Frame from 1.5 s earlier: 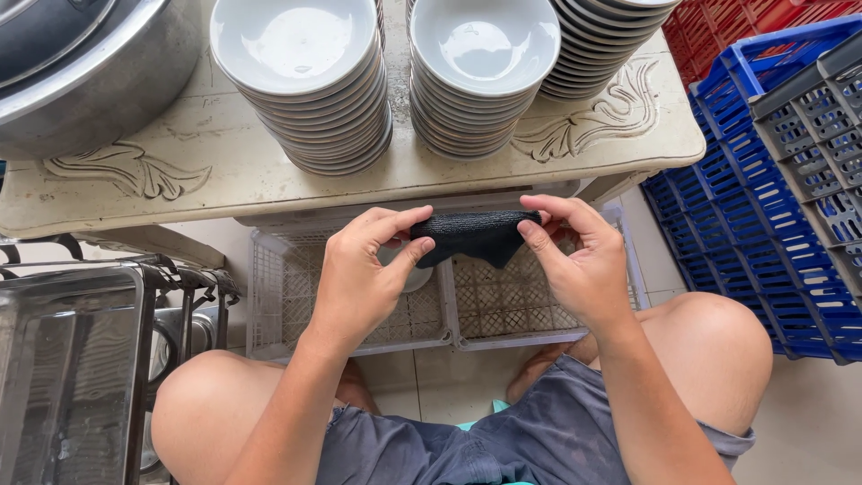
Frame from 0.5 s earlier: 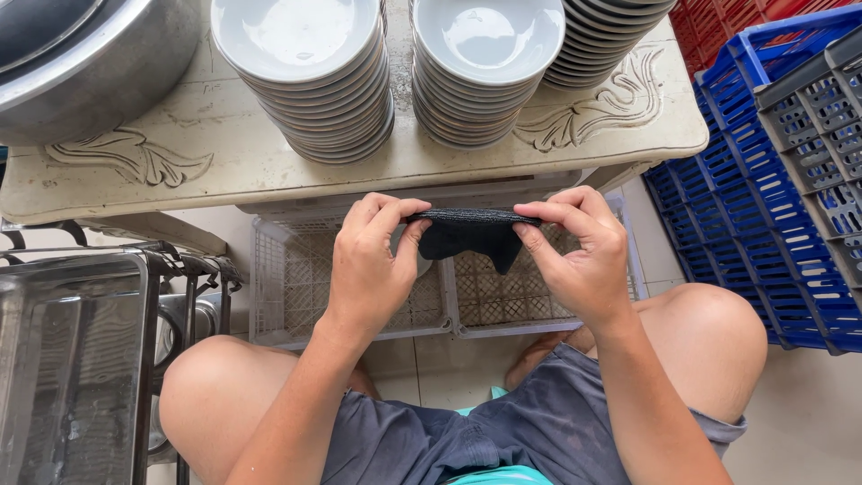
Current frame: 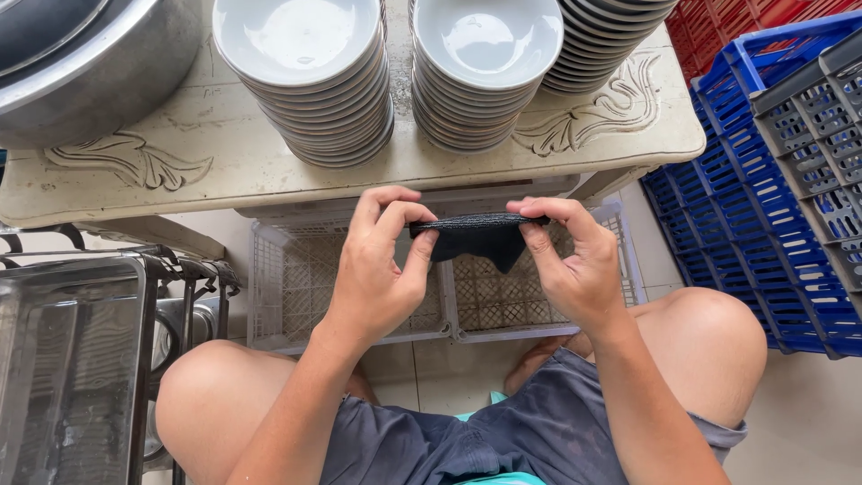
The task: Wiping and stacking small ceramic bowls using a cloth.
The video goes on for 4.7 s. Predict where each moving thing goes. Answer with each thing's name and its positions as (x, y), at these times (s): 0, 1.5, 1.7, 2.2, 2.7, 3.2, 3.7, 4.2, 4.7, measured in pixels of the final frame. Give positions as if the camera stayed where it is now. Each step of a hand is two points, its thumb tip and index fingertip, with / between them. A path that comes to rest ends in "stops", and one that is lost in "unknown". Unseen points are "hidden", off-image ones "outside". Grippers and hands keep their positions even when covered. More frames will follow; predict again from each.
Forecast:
dark grey cloth: (477, 237) (474, 230) (475, 229) (474, 232) (493, 237) (527, 196) (565, 127) (543, 122) (557, 209)
small white ceramic bowl: (486, 34) (486, 34) (486, 34) (486, 34) (486, 34) (486, 34) (486, 34) (499, 38) (492, 126)
left hand: (434, 230)/(436, 224) (429, 227)/(437, 201) (439, 240)/(439, 203) (429, 238)/(433, 221) (441, 230)/(440, 221) (482, 232)/(465, 220) (486, 79)/(414, 1) (505, 63)/outside (412, 124)/(395, 46)
right hand: (520, 218)/(515, 211) (515, 223)/(520, 197) (504, 236)/(511, 202) (506, 236)/(505, 216) (566, 210)/(530, 179) (531, 199)/(537, 172) (584, 71)/(594, 42) (558, 43)/(581, 6) (581, 128)/(578, 126)

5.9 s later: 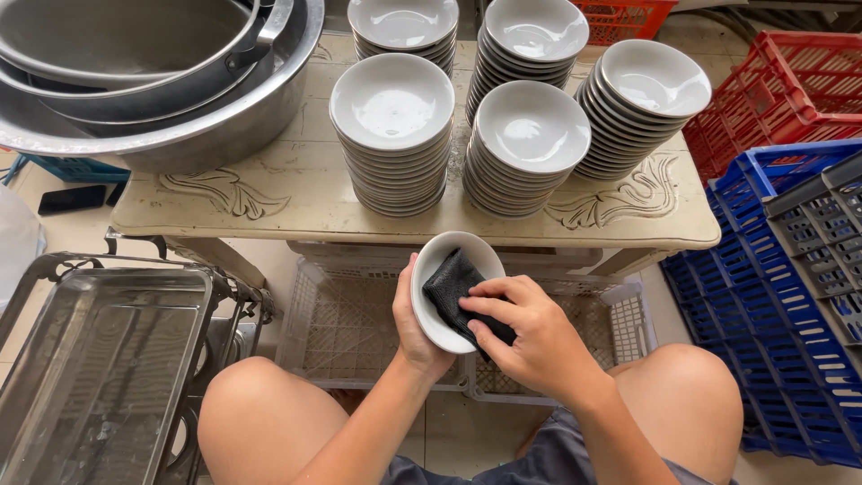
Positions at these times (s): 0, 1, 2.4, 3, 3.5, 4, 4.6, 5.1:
dark grey cloth: (461, 292) (447, 322) (451, 292) (453, 323) (459, 313) (438, 304) (464, 281) (464, 288)
small white ceramic bowl: (457, 291) (460, 293) (456, 295) (461, 296) (469, 305) (457, 296) (457, 298) (449, 294)
left hand: (409, 259)/(445, 253) (412, 253)/(450, 273) (429, 251)/(467, 265) (419, 254)/(465, 271) (447, 257)/(481, 285) (423, 245)/(453, 288) (423, 252)/(469, 257) (402, 249)/(454, 254)
right hand: (476, 331)/(464, 306) (451, 329)/(439, 316) (486, 305)/(460, 300) (466, 328)/(456, 303) (457, 311)/(479, 291) (456, 341)/(442, 295) (466, 295)/(479, 249) (477, 307)/(475, 271)

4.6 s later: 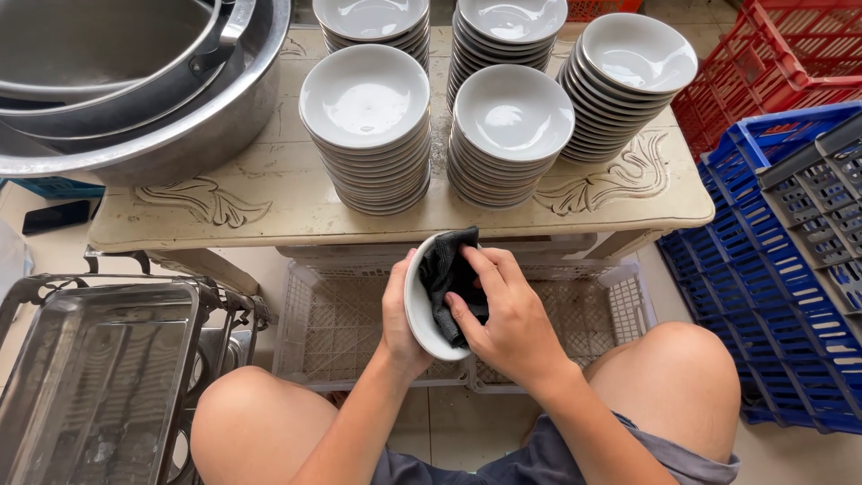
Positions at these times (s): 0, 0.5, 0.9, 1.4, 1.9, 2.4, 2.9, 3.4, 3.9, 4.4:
dark grey cloth: (448, 279) (449, 285) (426, 305) (448, 269) (441, 290) (427, 318) (478, 296) (539, 290) (512, 239) (469, 272)
small white ceramic bowl: (446, 295) (439, 291) (453, 285) (452, 298) (433, 285) (434, 279) (448, 271) (476, 287) (455, 297) (447, 305)
left hand: (404, 251)/(453, 253) (385, 249)/(438, 251) (397, 254)/(443, 259) (410, 246)/(457, 257) (387, 255)/(425, 244) (385, 251)/(419, 246) (470, 290)/(424, 230) (409, 254)/(417, 203) (402, 255)/(438, 258) (397, 252)/(448, 248)
right hand: (451, 292)/(462, 244) (464, 304)/(461, 267) (437, 332)/(427, 273) (448, 295)/(457, 245) (456, 312)/(451, 273) (448, 347)/(422, 314) (485, 287)/(460, 299) (544, 244)/(516, 255) (513, 249)/(503, 242) (484, 294)/(466, 248)

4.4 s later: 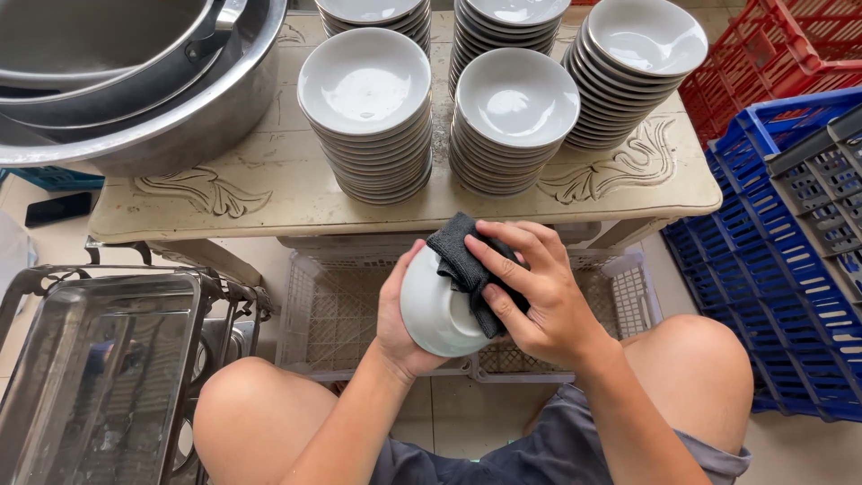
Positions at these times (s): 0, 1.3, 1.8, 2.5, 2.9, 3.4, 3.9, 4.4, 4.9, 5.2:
dark grey cloth: (469, 263) (457, 273) (454, 275) (442, 292) (476, 264) (416, 302) (469, 262) (423, 290) (417, 284) (430, 285)
small white ceramic bowl: (447, 296) (418, 270) (445, 297) (428, 271) (434, 275) (437, 269) (447, 288) (413, 264) (424, 271) (418, 284)
left hand: (396, 243)/(448, 238) (384, 244)/(448, 224) (425, 245)/(475, 248) (374, 237)/(447, 217) (384, 235)/(451, 225) (371, 240)/(449, 211) (408, 244)/(469, 241) (347, 231)/(421, 203) (397, 227)/(437, 235) (399, 228)/(395, 249)
right hand: (484, 284)/(465, 238) (457, 303)/(467, 227) (457, 292)/(444, 235) (439, 305)/(439, 254) (488, 272)/(486, 220) (417, 334)/(404, 292) (479, 263)/(459, 219) (421, 334)/(416, 274) (419, 295)/(410, 250) (422, 303)/(430, 258)

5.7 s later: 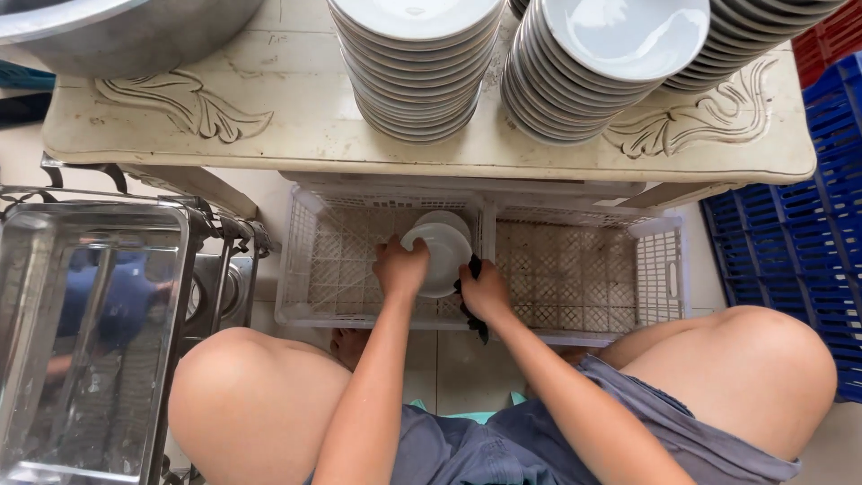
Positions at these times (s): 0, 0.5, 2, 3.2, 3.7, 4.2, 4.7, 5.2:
dark grey cloth: (471, 294) (456, 299) (476, 247) (523, 290) (523, 291) (513, 298) (552, 307) (593, 310)
left hand: (420, 242)/(398, 239) (417, 256)/(409, 242) (460, 213)/(453, 214) (512, 249)/(515, 246) (528, 269)/(537, 274) (518, 253)/(509, 215) (549, 279)/(568, 279) (612, 390)/(622, 286)
right hand: (461, 265)/(476, 267) (453, 268)/(469, 273) (483, 223)/(475, 222) (557, 281)/(568, 280) (555, 283)/(565, 269) (522, 328)/(526, 322) (554, 290)/(581, 253) (598, 299)/(603, 263)

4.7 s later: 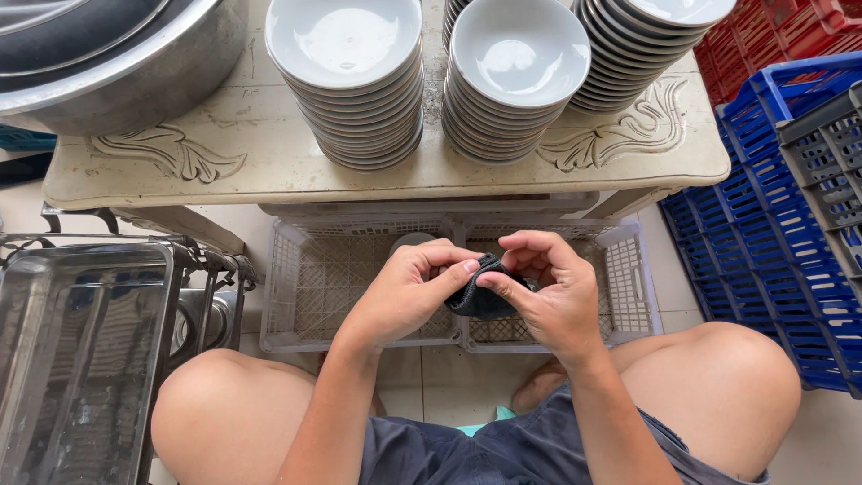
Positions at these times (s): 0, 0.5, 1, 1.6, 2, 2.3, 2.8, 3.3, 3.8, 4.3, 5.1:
dark grey cloth: (480, 290) (501, 284) (509, 284) (644, 113) (603, 106) (602, 108) (634, 145) (623, 270) (569, 328) (587, 291) (475, 278)
small white ceramic bowl: (520, 51) (520, 51) (520, 51) (520, 51) (530, 52) (531, 54) (570, 61) (543, 174) (481, 231) (476, 247) (479, 231)
left hand: (472, 264)/(491, 264) (516, 350)/(523, 261) (501, 245)/(503, 186) (500, 82)/(448, 40) (498, 99)/(461, 22) (502, 102)/(466, 21) (539, 124)/(502, 2) (519, 223)/(469, 101) (416, 276)/(477, 215) (390, 226)/(475, 225) (416, 224)/(482, 223)
right hand: (481, 275)/(503, 241) (505, 274)/(511, 244) (508, 300)/(514, 279) (662, 79)/(675, 67) (619, 76)/(611, 63) (614, 70)/(607, 63) (656, 85)/(638, 69) (626, 210)/(603, 199) (556, 274)/(550, 271) (575, 255)/(586, 252) (486, 295)/(459, 264)

